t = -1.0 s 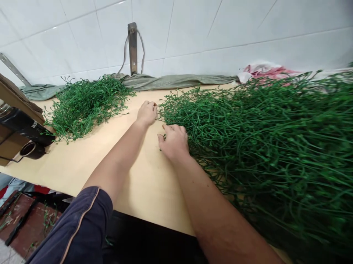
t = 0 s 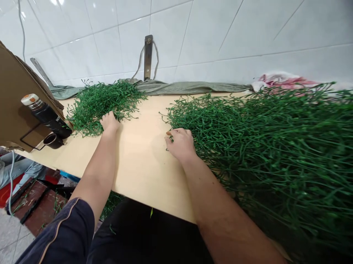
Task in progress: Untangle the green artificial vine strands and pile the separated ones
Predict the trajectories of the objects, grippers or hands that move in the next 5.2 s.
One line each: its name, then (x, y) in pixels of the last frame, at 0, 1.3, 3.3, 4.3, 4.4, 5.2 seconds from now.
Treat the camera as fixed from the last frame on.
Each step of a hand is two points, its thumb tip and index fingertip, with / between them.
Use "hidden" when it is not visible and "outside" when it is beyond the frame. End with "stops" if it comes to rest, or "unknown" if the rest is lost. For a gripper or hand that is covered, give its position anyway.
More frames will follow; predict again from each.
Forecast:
small tangled bunch of green vine strands: hidden (138, 117) hidden (145, 142) (147, 145) (146, 153)
left hand: (117, 118)/(113, 113) (135, 132)/(132, 119) (121, 117)/(119, 112) (139, 116)/(144, 112) (145, 118)/(149, 116) (137, 117)/(137, 122)

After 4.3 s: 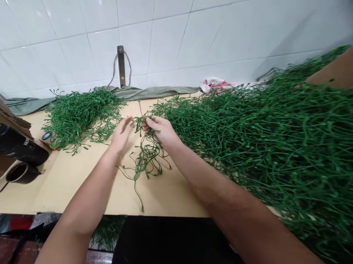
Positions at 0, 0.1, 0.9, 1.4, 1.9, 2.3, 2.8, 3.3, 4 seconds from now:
small tangled bunch of green vine strands: (147, 150) (147, 153) (147, 161) (140, 156) (135, 168) (133, 174) (132, 175) (133, 173) (135, 177)
left hand: (132, 124)/(134, 119) (138, 126)/(140, 123) (126, 126)/(127, 131) (140, 127)/(140, 131) (135, 124)/(132, 130) (151, 134)/(146, 139) (151, 134)/(145, 141) (152, 133)/(142, 141) (154, 136)/(145, 142)
right hand: (142, 117)/(145, 120) (139, 122)/(143, 124) (136, 133)/(141, 140) (147, 122)/(141, 131) (148, 122)/(146, 124) (142, 134)/(147, 137) (145, 132)/(152, 135) (150, 125)/(151, 130) (158, 127)/(157, 117)

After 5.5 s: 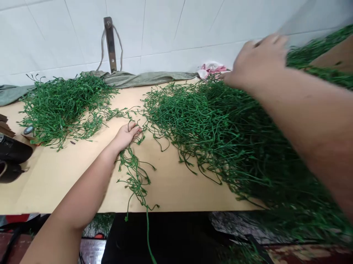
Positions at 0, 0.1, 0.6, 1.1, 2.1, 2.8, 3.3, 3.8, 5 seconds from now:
small tangled bunch of green vine strands: (135, 170) (135, 171) (137, 168) (138, 169) (145, 153) (154, 153) (157, 153) (153, 159) (153, 157)
left hand: (140, 127)/(139, 131) (140, 127)/(140, 130) (140, 126)/(141, 130) (139, 126)/(140, 128) (137, 120)/(139, 124) (143, 121)/(143, 129) (143, 124)/(146, 132) (141, 127)/(143, 133) (142, 127)/(145, 131)
right hand: (174, 107)/(173, 103) (153, 118)/(153, 108) (149, 125)/(152, 127) unknown

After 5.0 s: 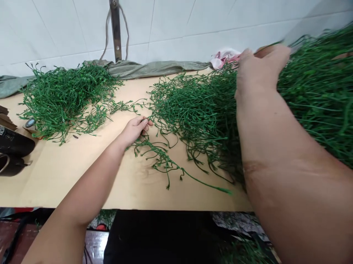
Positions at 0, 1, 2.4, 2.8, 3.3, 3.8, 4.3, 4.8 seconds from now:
small tangled bunch of green vine strands: (159, 154) (162, 150) (160, 149) (153, 154) (156, 154) (155, 151) (157, 140) (157, 140)
left hand: (147, 121)/(151, 126) (148, 121)/(148, 121) (146, 121)/(149, 124) (146, 121)/(149, 123) (150, 123)/(152, 124) (144, 118)/(147, 119) (135, 113)/(134, 116) (128, 105)/(135, 111)
right hand: (242, 51)/(238, 51) (161, 108)/(165, 117) unknown

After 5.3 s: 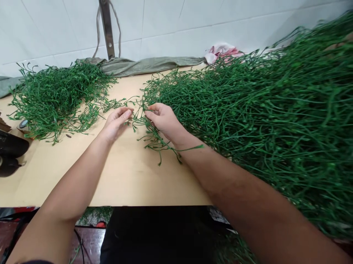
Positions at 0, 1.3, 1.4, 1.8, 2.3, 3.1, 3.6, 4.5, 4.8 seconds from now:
small tangled bunch of green vine strands: (154, 135) (137, 138) (134, 142) (132, 147) (131, 150) (132, 145) (133, 145) (135, 137) (136, 136)
left hand: (134, 112)/(133, 112) (135, 108)/(130, 109) (138, 108)/(134, 110) (135, 112)/(135, 120) (140, 118)/(140, 123) (128, 116)/(130, 119) (132, 115)/(132, 118) (123, 106)/(124, 113) (124, 106)/(125, 111)
right hand: (141, 112)/(145, 112) (143, 113)/(144, 114) (139, 119)/(137, 117) (144, 104)/(142, 106) (141, 115)/(141, 116) (137, 109)/(146, 120) (187, 85)/(186, 82) (190, 74)/(175, 81) (173, 86)/(164, 85)

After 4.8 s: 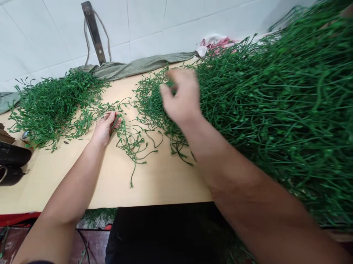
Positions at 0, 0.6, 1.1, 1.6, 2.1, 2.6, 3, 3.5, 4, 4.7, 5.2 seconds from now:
small tangled bunch of green vine strands: (130, 138) (113, 140) (131, 138) (126, 133) (122, 136) (106, 131) (118, 132) (118, 134) (108, 134) (117, 136) (118, 134)
left hand: (116, 111)/(117, 115) (105, 109)/(106, 114) (118, 113)/(121, 109) (122, 114)/(120, 118) (127, 115)/(122, 120) (108, 112)/(105, 115) (123, 112)/(121, 120) (127, 113)/(122, 122) unknown
right hand: (158, 87)/(151, 87) (123, 125)/(124, 133) (129, 114)/(128, 123) (130, 113)/(131, 122) (127, 115)/(123, 123) (116, 120)/(121, 134) (133, 115)/(136, 103) (128, 119)/(133, 125) (116, 125)/(124, 132) (124, 126)/(127, 129) (131, 119)/(136, 127)

